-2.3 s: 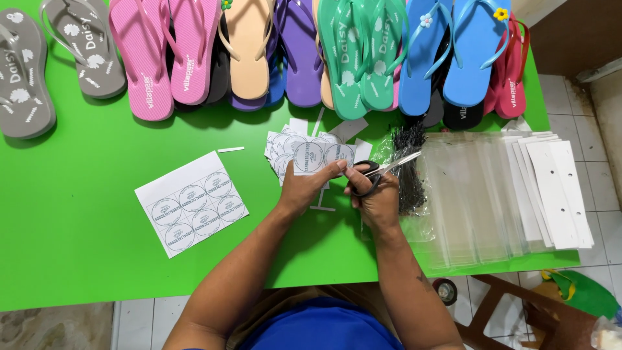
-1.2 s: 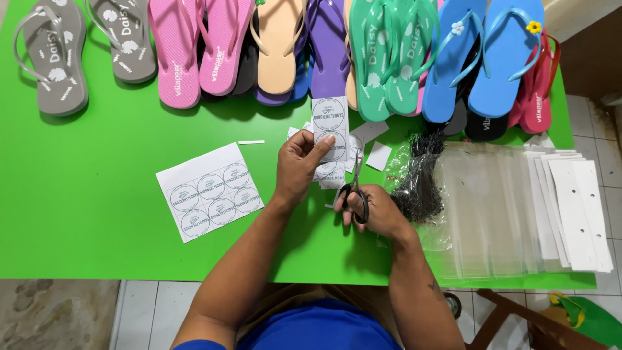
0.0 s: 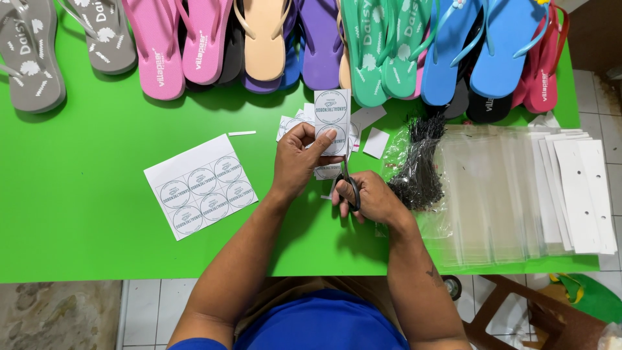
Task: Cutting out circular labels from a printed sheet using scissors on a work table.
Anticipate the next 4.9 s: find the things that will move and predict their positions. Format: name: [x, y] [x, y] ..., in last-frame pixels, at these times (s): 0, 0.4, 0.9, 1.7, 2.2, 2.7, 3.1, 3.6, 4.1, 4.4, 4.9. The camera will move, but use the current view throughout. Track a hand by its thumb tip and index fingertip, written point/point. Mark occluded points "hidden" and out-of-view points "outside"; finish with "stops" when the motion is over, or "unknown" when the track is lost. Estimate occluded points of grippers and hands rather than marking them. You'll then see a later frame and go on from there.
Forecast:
small two-label paper strip: [332, 122] [330, 122] [329, 122] [331, 126] [330, 127] [330, 131] [330, 132] [329, 135] [329, 136] [334, 141] [331, 142]
left hand: [333, 131]/[323, 142] [332, 130]/[322, 142] [330, 131]/[321, 141] [344, 139]/[332, 139] [343, 139]/[331, 139] [343, 145]/[333, 141] [344, 144]/[333, 139] [338, 136]/[331, 139] stops

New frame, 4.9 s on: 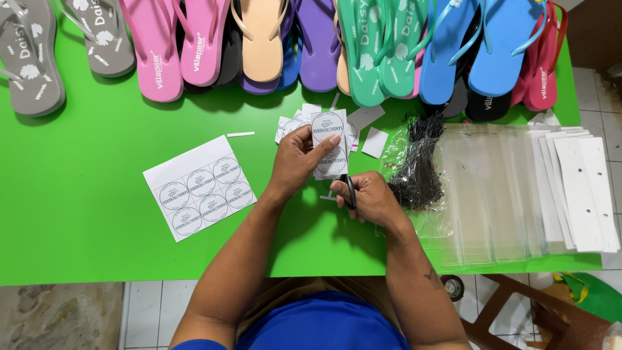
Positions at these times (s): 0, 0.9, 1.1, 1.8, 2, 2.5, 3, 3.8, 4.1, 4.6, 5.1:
small two-label paper strip: [329, 142] [331, 148] [332, 150] [332, 150] [331, 150] [331, 155] [332, 156] [330, 156] [336, 166] [320, 151] [316, 145]
left hand: [339, 139]/[331, 144] [338, 141]/[335, 144] [340, 143]/[336, 145] [339, 141]/[336, 143] [339, 138]/[335, 140] [338, 142]/[336, 144] [337, 143]/[335, 144] [337, 144]/[335, 143] [346, 155]/[343, 153] [327, 132]/[325, 134] [319, 125]/[315, 131]
right hand: [329, 181]/[340, 205] [329, 181]/[340, 206] [331, 180]/[340, 205] [330, 179]/[341, 205] [330, 180]/[341, 205] [330, 181]/[339, 206] [332, 181]/[340, 206] [336, 181]/[339, 208] [342, 176]/[340, 207] [335, 181]/[337, 205] [333, 205]/[336, 215]

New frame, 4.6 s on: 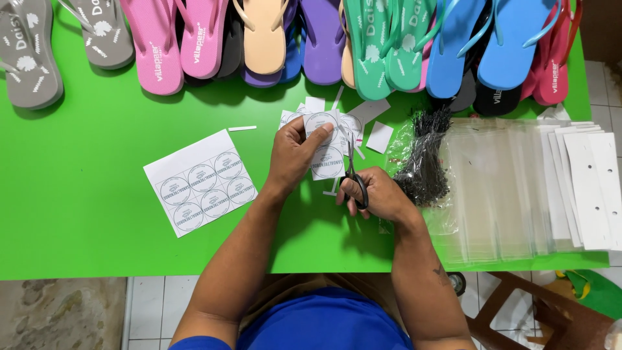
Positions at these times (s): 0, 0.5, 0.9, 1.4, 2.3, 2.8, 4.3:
black-handled scissors: [352, 175] [347, 186] [350, 185] [364, 193] [364, 188] [363, 187] [397, 162]
small two-label paper strip: [324, 146] [320, 140] [325, 146] [344, 163] [345, 162] [343, 161] [343, 143]
left hand: [330, 126]/[329, 129] [323, 119]/[318, 125] [333, 126]/[325, 137] [354, 147]/[342, 158] [353, 147]/[343, 155] [350, 145]/[341, 154] [343, 134]/[334, 142]
right hand: [338, 177]/[341, 201] [336, 201]/[339, 212] [342, 200]/[338, 209] [345, 186]/[349, 207] [345, 173]/[350, 203] [348, 170]/[345, 201] [358, 163]/[364, 166]

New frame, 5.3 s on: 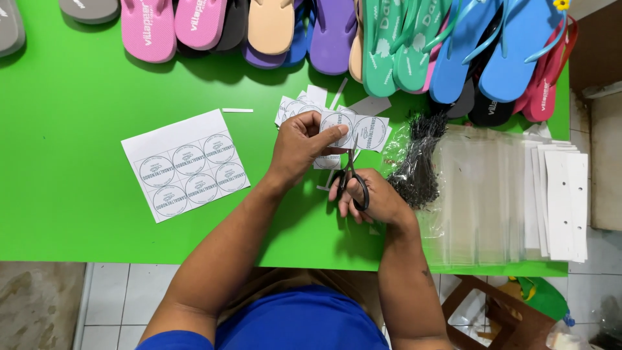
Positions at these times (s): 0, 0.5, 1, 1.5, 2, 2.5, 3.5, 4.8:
small two-label paper strip: [354, 131] [353, 132] [353, 130] [352, 129] [350, 129] [336, 137] stops
right hand: [348, 176]/[335, 196] [344, 174]/[335, 195] [342, 173]/[335, 199] [338, 172]/[337, 201] [335, 174]/[337, 203] [338, 173]/[338, 203] [336, 173]/[339, 201] [332, 172]/[337, 199]

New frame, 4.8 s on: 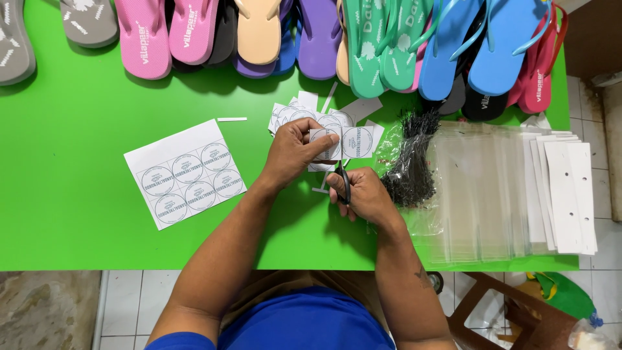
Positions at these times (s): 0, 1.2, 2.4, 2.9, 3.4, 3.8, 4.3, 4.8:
black-handled scissors: [342, 171] [363, 202] [334, 200] [371, 221] [396, 194] [391, 184] [400, 159] [393, 163]
white sheet with six circular labels: [186, 174] [186, 174] [192, 170] [288, 196] [325, 156] [319, 148] [317, 159] [309, 157]
left hand: [335, 140]/[329, 140] [316, 127]/[313, 120] [172, 169]/[163, 155] [292, 180]/[293, 126] [243, 141]/[278, 137] [325, 168]/[317, 162] [302, 190]/[296, 186] [321, 189]/[312, 184]
right hand: [324, 173]/[331, 200] [334, 207]/[346, 178] [302, 210]/[332, 175] [330, 225]/[359, 184] [364, 180]/[390, 184] [351, 169]/[382, 171] [364, 151]/[390, 144] [358, 155]/[380, 148]

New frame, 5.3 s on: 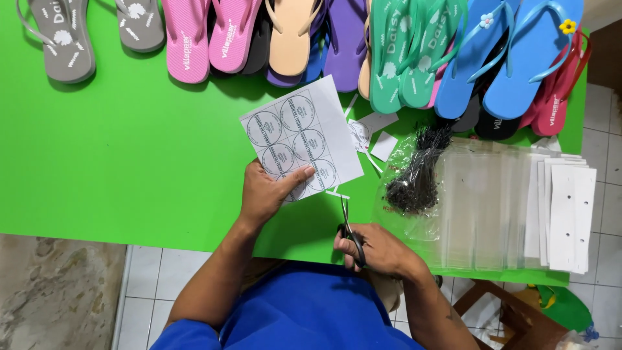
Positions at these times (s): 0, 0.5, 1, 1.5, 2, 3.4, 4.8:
white sheet with six circular labels: [302, 139] [314, 155] [314, 158] [318, 158] [320, 155] [326, 164] [317, 171]
left hand: [322, 165]/[307, 164] [322, 183]/[310, 177] [324, 186]/[311, 181] [325, 187]/[313, 183] [332, 183]/[318, 180] [337, 191]/[324, 186] [328, 192]/[315, 187]

